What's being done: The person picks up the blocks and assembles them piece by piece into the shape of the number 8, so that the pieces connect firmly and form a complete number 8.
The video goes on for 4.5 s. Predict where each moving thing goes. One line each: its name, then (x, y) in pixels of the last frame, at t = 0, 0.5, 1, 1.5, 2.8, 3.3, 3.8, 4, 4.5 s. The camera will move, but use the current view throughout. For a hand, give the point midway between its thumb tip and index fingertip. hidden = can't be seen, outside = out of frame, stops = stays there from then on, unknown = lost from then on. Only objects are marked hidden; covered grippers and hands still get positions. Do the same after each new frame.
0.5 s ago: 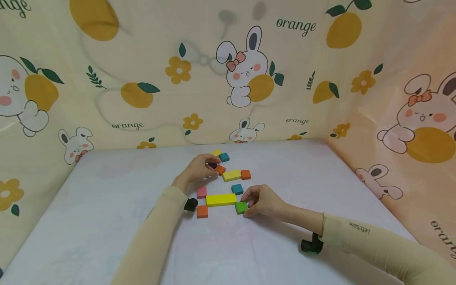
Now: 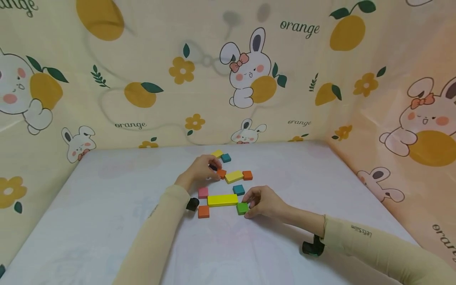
orange square block: (222, 173) (221, 175) (220, 175) (211, 177) (206, 219) (207, 224) stops
left hand: (226, 172) (225, 173) (224, 174) (215, 177) (209, 221) stops

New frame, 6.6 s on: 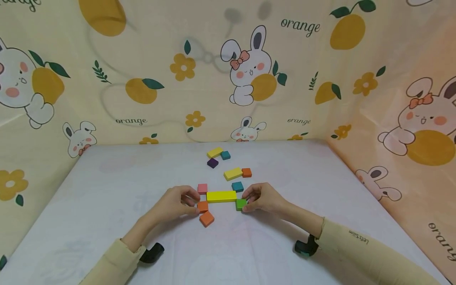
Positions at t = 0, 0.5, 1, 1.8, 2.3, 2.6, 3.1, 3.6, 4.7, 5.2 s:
right hand: (247, 203) (247, 203) (248, 200) (254, 166) (254, 168) stops

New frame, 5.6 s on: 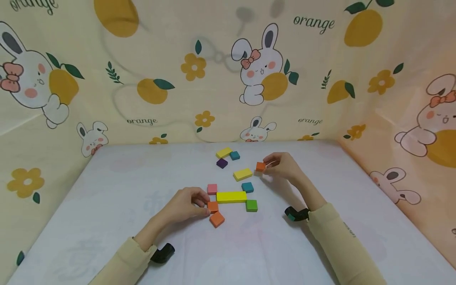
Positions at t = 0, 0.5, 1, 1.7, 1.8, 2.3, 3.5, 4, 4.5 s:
orange square block: (261, 167) (256, 185) (253, 212) (251, 219) stops
right hand: (266, 167) (262, 185) (260, 213) (259, 221) (259, 220) stops

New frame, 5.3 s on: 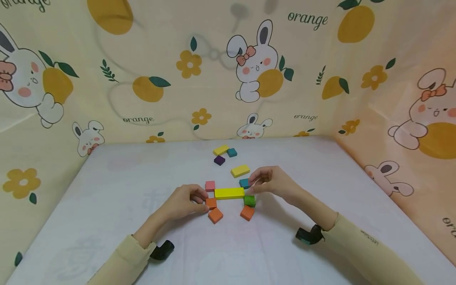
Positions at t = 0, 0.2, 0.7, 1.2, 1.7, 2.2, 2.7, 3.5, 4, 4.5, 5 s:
pale yellow rectangular block: (240, 171) (240, 171) (240, 171) (240, 171) (240, 170) (240, 171) (241, 170) (240, 171) (241, 169) (240, 165) (242, 189)
right hand: (253, 186) (249, 174) (246, 164) (246, 166) (246, 168) (247, 168) (248, 169) (247, 169) (248, 168) (248, 167) (251, 190)

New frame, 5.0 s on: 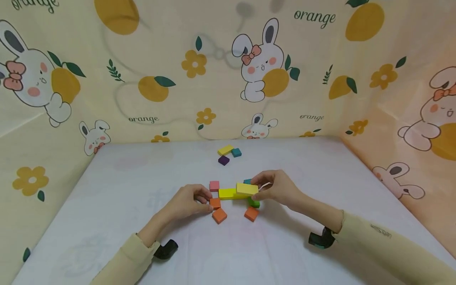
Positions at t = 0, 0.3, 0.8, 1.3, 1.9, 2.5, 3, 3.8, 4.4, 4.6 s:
pale yellow rectangular block: (247, 189) (245, 200) (239, 214) (237, 221) stops
right hand: (256, 191) (254, 201) (248, 214) (246, 220) (246, 222) (246, 221) (254, 216) (257, 215) stops

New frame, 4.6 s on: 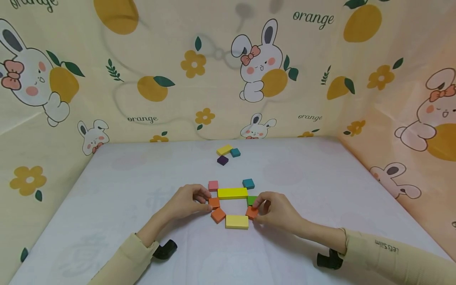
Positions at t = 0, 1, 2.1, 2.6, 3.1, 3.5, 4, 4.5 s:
right hand: (258, 215) (258, 214) (256, 176) (255, 180) stops

